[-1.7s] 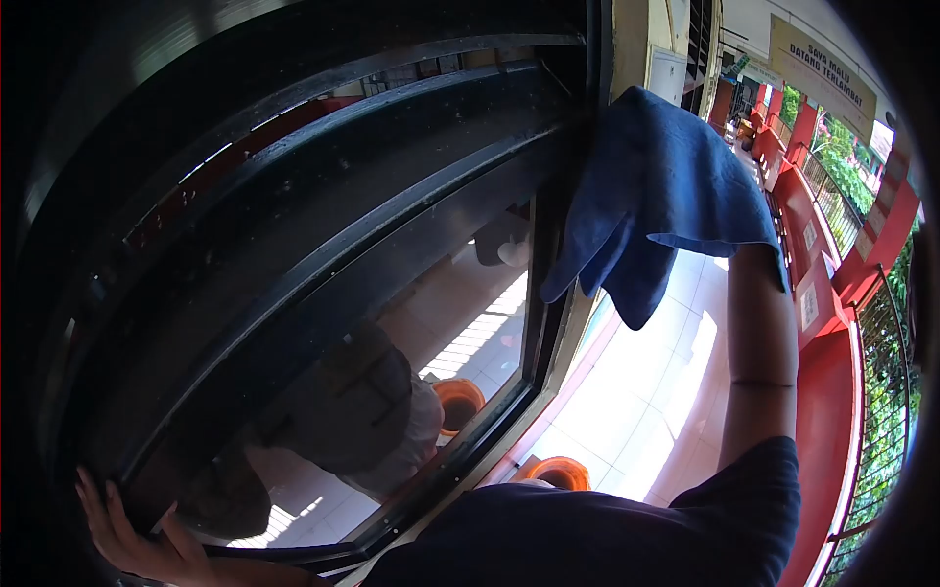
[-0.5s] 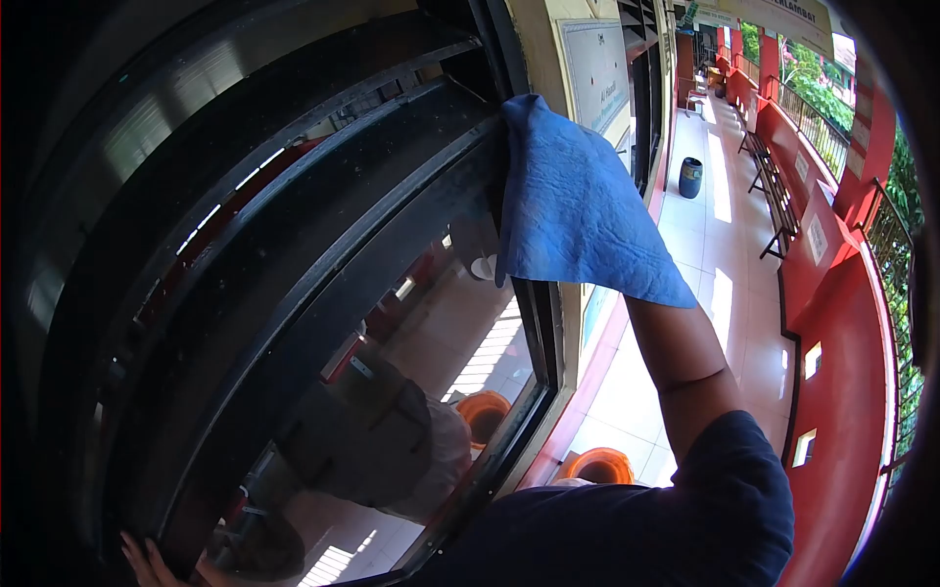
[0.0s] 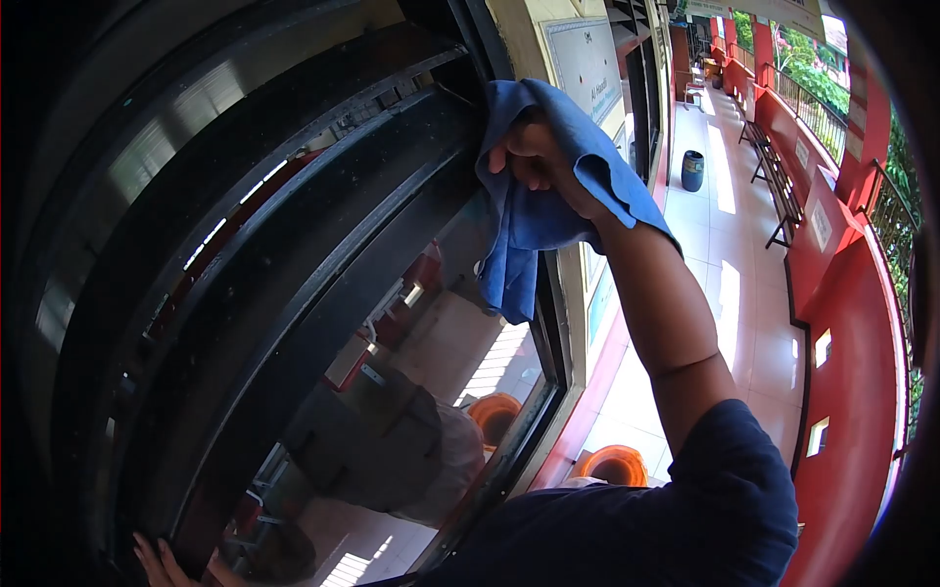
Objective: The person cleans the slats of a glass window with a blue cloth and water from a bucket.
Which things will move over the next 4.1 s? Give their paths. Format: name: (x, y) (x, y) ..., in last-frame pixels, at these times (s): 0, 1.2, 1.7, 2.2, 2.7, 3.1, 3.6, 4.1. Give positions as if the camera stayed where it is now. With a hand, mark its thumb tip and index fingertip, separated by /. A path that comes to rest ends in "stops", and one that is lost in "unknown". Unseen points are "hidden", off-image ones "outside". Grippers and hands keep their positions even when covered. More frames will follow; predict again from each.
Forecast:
blue cloth: (551, 183) (541, 128) (578, 203) (582, 177) (521, 202) (520, 228) (536, 19) (490, 39)
right hand: (506, 150)/(495, 158) (491, 108)/(486, 97) (524, 207)/(523, 162) (529, 144)/(534, 96) (466, 207)/(450, 165) (461, 248)/(452, 171) (404, 42)/outside (395, 33)/outside

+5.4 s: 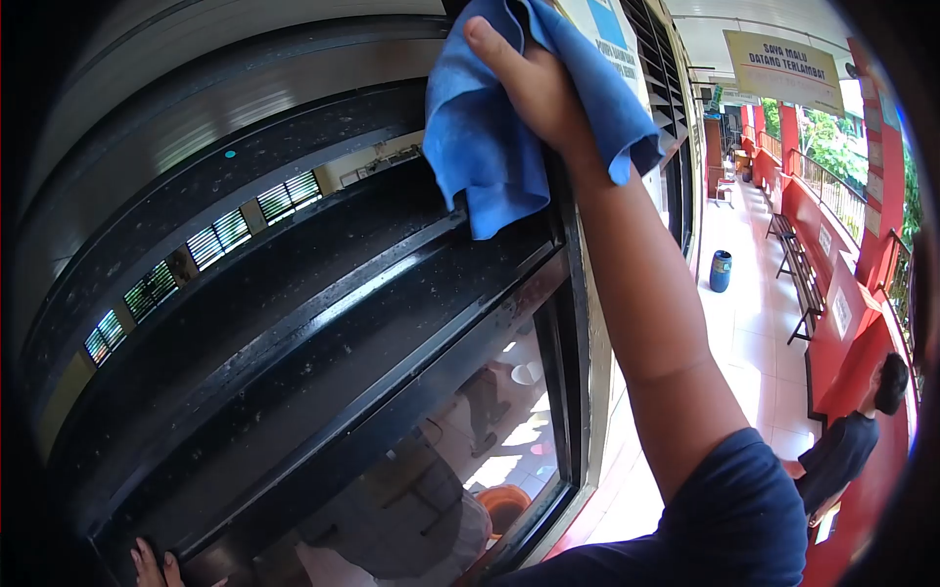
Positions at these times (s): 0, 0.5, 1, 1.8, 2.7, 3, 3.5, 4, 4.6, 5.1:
blue cloth: (521, 110) (584, 302) (632, 324) (596, 355) (623, 461) (586, 393) (470, 455) outside (288, 572) outside
left hand: (215, 582)/(159, 546) (223, 586)/(163, 549) outside/(165, 550) (211, 577)/(163, 552) outside outside outside outside outside outside
right hand: (467, 25)/(492, 12) (557, 291)/(564, 247) (585, 373)/(594, 289) (551, 322)/(592, 278) (628, 468)/(620, 436) (469, 389)/(493, 371) (387, 490)/(422, 430) outside/(183, 582) (247, 578)/(243, 527) unknown

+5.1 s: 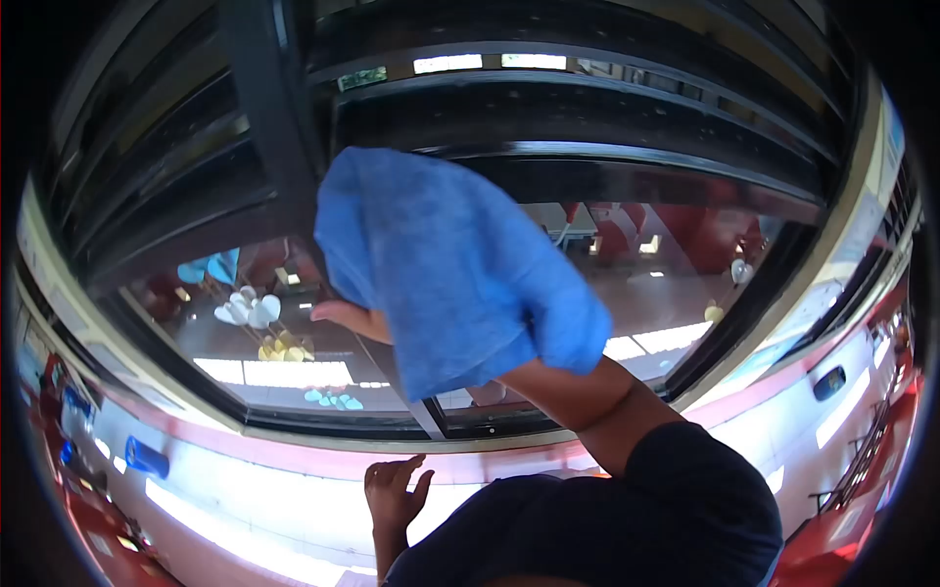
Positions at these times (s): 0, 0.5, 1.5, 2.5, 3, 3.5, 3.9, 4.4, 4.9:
blue cloth: (448, 267) (775, 287) (663, 374) (690, 384) (631, 414) (678, 399) (739, 391) (865, 309) outside
left hand: (425, 473)/(417, 459) (389, 454)/(383, 438) (523, 437)/(549, 400) (656, 414)/(670, 383) (668, 361)/(670, 359) (657, 478)/(677, 465) (632, 400)/(621, 374) (565, 220)/(544, 126) (530, 203)/(523, 92)
right hand: (338, 313)/(374, 203) (762, 244)/(757, 235) (763, 382)/(702, 343) (715, 415)/(653, 366) (633, 405)/(634, 384) (698, 399)/(690, 381) (773, 371)/(765, 340) (855, 210)/(863, 201) unknown

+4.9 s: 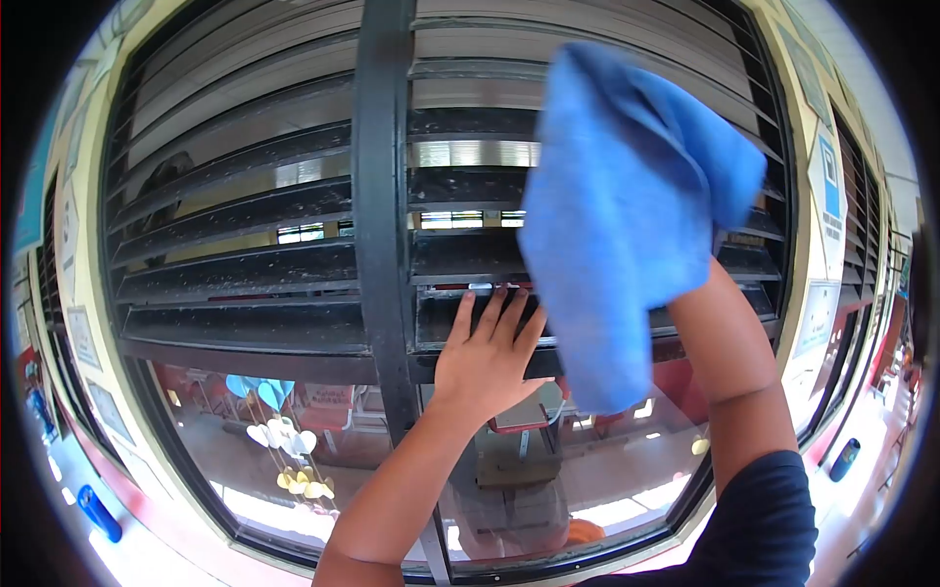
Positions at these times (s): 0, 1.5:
blue cloth: (624, 205) (654, 210)
right hand: (574, 141)/(566, 102) (656, 182)/(649, 145)

